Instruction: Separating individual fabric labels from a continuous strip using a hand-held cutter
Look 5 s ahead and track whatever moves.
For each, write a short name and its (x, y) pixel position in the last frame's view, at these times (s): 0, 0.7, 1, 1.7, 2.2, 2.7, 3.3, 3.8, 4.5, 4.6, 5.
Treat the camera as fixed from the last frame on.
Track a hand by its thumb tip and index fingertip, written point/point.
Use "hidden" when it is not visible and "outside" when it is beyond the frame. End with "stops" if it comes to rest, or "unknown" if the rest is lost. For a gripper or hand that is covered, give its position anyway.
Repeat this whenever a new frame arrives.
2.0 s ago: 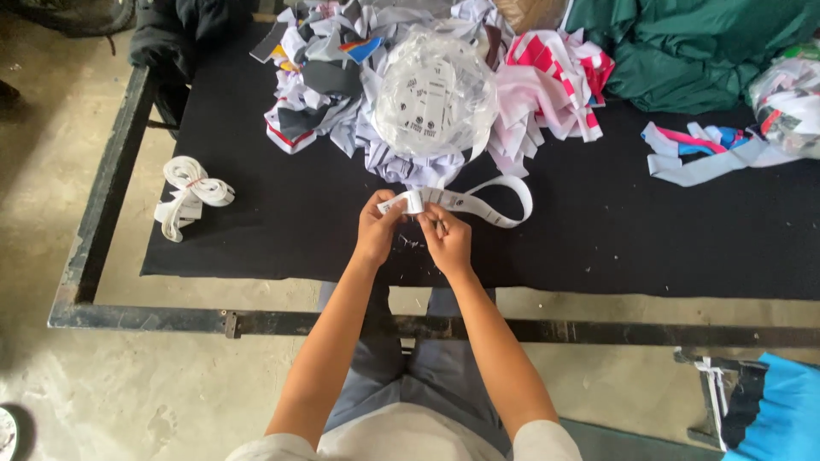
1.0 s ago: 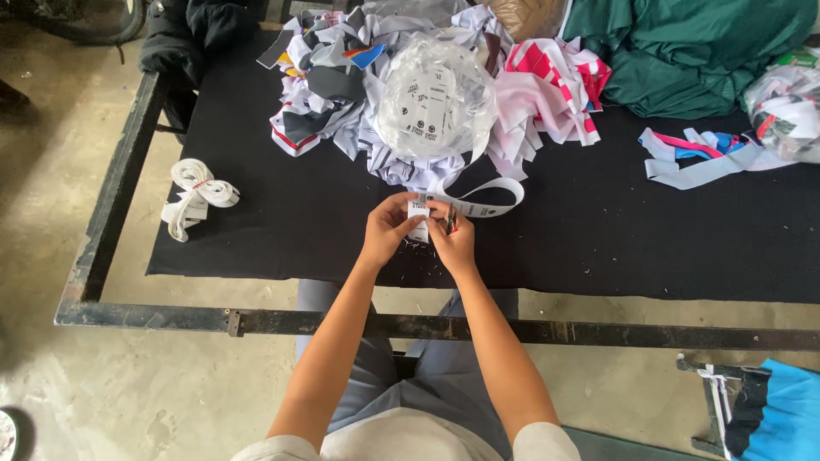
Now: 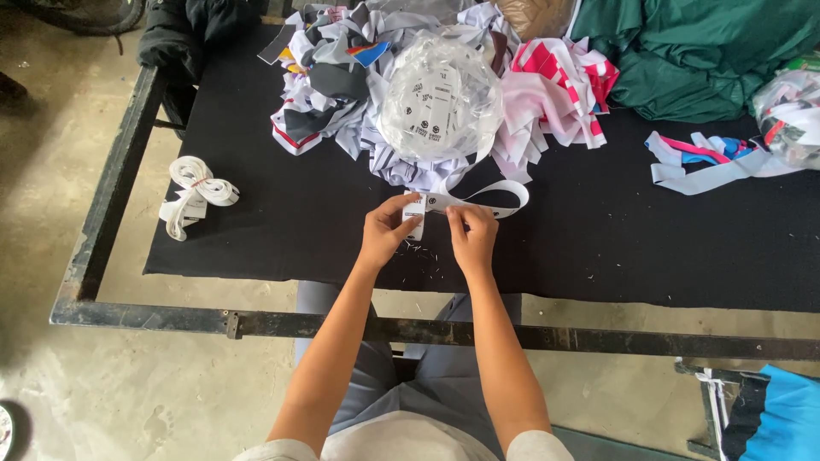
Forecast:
red and green thread snips: (455, 215) hidden hidden hidden hidden hidden (438, 212) (437, 212) (437, 213) (437, 212) (450, 210)
left hand: (421, 220)/(418, 197) (428, 228)/(428, 205) (430, 229)/(429, 208) (430, 229)/(429, 206) (430, 230)/(429, 204) (429, 230)/(430, 206) (430, 231)/(430, 207) (431, 230)/(430, 207) (432, 232)/(431, 207) (433, 234)/(433, 208) (430, 226)/(422, 194)
right hand: (449, 204)/(447, 212) (440, 209)/(440, 216) (438, 210)/(440, 217) (439, 209)/(440, 218) (438, 210)/(442, 218) (439, 210)/(442, 218) (434, 210)/(438, 219) (433, 210)/(436, 219) (432, 211)/(437, 221) (430, 213)/(438, 223) (463, 205)/(448, 215)

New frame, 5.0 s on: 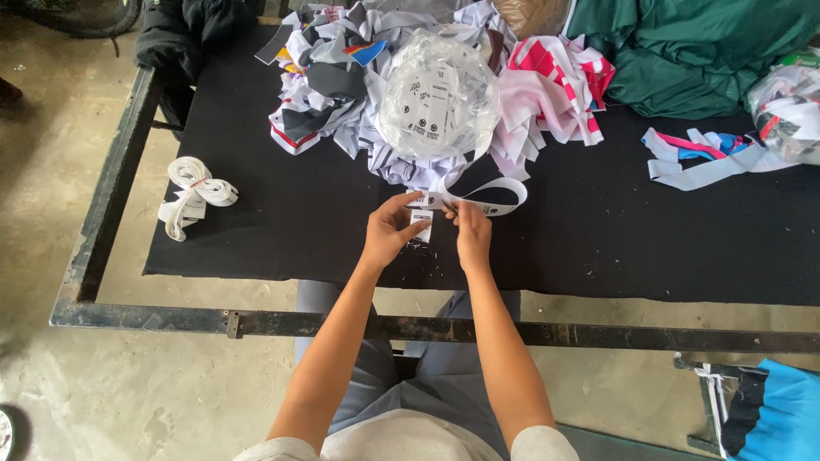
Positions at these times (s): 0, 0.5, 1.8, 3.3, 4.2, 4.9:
red and green thread snips: (450, 207) (460, 226) hidden (453, 238) stops
cut white fabric labels: (420, 225) (423, 224) (451, 108) (423, 109) stops
left hand: (429, 223)/(422, 192) (431, 227)/(422, 198) (428, 213)/(428, 212) (413, 210)/(410, 193) stops
right hand: (462, 202)/(447, 212) (435, 219)/(434, 215) (465, 107)/(470, 114) (434, 225)/(428, 197) (442, 221)/(442, 191) (433, 225)/(432, 194)

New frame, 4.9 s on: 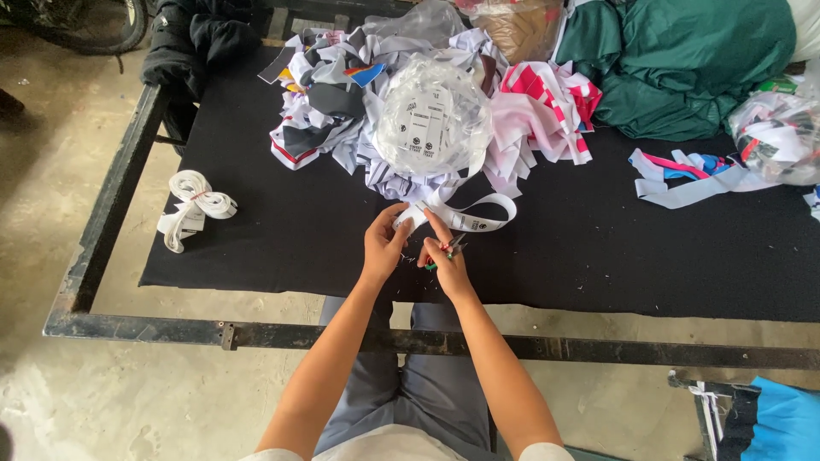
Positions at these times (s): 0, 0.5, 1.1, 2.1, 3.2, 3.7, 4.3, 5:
long white printed label strip: (469, 223) (466, 223) (443, 217) (445, 226) (442, 221) (392, 189) (384, 195) (419, 223)
red and green thread snips: (447, 252) (449, 254) (494, 244) (472, 246) (512, 247) hidden hidden (511, 238)
left hand: (408, 221)/(406, 206) (415, 228)/(418, 214) (373, 218)/(375, 202) (383, 215)/(369, 196) (379, 228)/(377, 214) (353, 211)/(342, 198) (409, 227)/(394, 198) (421, 233)/(415, 235)
right hand: (427, 239)/(426, 208) (434, 233)/(437, 202) (484, 225)/(495, 202) (457, 229)/(464, 202) (504, 227)/(512, 199) (511, 224)/(522, 213) (472, 234)/(491, 214) (424, 253)/(435, 213)

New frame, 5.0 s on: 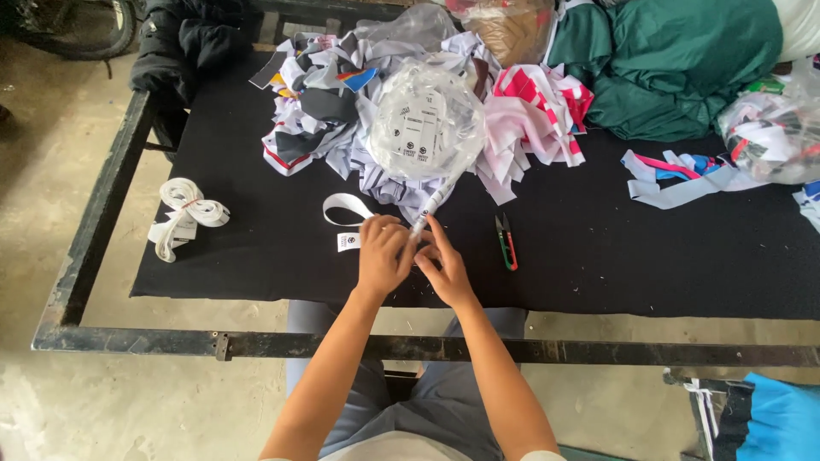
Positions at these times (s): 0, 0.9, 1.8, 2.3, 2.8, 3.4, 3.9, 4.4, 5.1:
long white printed label strip: (415, 228) (430, 242) (432, 230) (410, 229) (417, 224) (431, 230) (420, 234) (422, 224) (447, 225)
left hand: (417, 238)/(411, 240) (443, 261)/(434, 223) (409, 236)/(400, 210) (389, 222)/(386, 206) (401, 230)/(402, 210) (406, 232)/(403, 212) (401, 226)/(397, 206) (408, 235)/(402, 205) (354, 210)/(346, 197)
right hand: (420, 257)/(431, 217) (473, 233)/(450, 218) (485, 230)/(480, 207) (415, 254)/(411, 222) (416, 260)/(418, 226) (445, 239)/(461, 211) (404, 262)/(409, 226) (421, 256)/(427, 222) (502, 240)/(544, 225)

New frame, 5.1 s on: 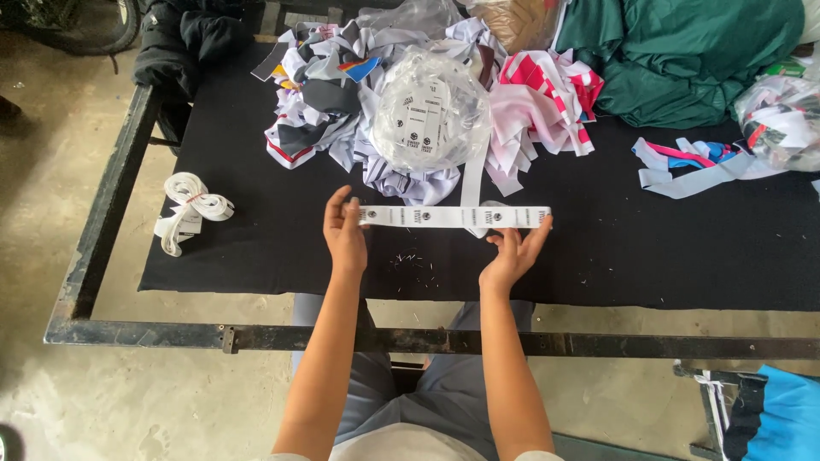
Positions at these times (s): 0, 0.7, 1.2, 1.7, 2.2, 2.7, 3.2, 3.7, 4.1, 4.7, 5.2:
long white printed label strip: (451, 216) (444, 206) (448, 205) (438, 217) (438, 217) (442, 211) (444, 221) (443, 225) (452, 217) (432, 223) (448, 219)
left hand: (357, 203)/(349, 189) (413, 226)/(412, 212) (420, 228)/(420, 212) (351, 205)/(337, 193) (416, 226)/(409, 195) (407, 224)/(411, 209) (426, 236)/(426, 226) (409, 229)/(408, 239) (387, 222)/(391, 228) (419, 232)/(421, 234) (334, 201)/(348, 180)
right hand: (507, 232)/(550, 216) (408, 265)/(417, 221) (412, 257)/(418, 214) (476, 230)/(526, 205) (410, 259)/(417, 217) (433, 246)/(467, 207) (415, 255)/(426, 212) (469, 231)/(486, 199) (501, 229)/(522, 206) (422, 255)/(431, 214) (512, 231)/(530, 210)

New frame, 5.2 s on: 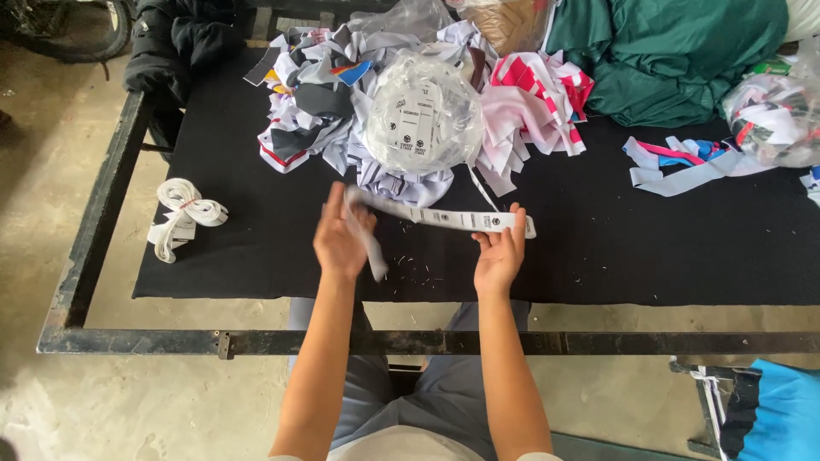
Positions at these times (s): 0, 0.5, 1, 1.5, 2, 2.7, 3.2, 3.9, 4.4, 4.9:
long white printed label strip: (442, 219) (402, 222) (402, 217) (427, 204) (424, 212) (425, 203) (428, 219) (428, 228) (439, 233) (450, 207)
left hand: (328, 203)/(341, 182) (427, 242)/(427, 206) (412, 228)/(413, 197) (346, 208)/(346, 184) (444, 267)/(435, 212) (446, 268)/(439, 213) (381, 226)/(389, 192) (410, 239)/(397, 193) (435, 263)/(426, 205) (365, 223)/(336, 184)
right hand: (506, 230)/(524, 209) (429, 250)/(464, 204) (435, 246)/(453, 206) (496, 230)/(523, 211) (436, 248)/(438, 209) (467, 238)/(442, 205) (452, 232)/(454, 210) (432, 246)/(447, 213) (417, 261)/(425, 221) (457, 241)/(481, 205)

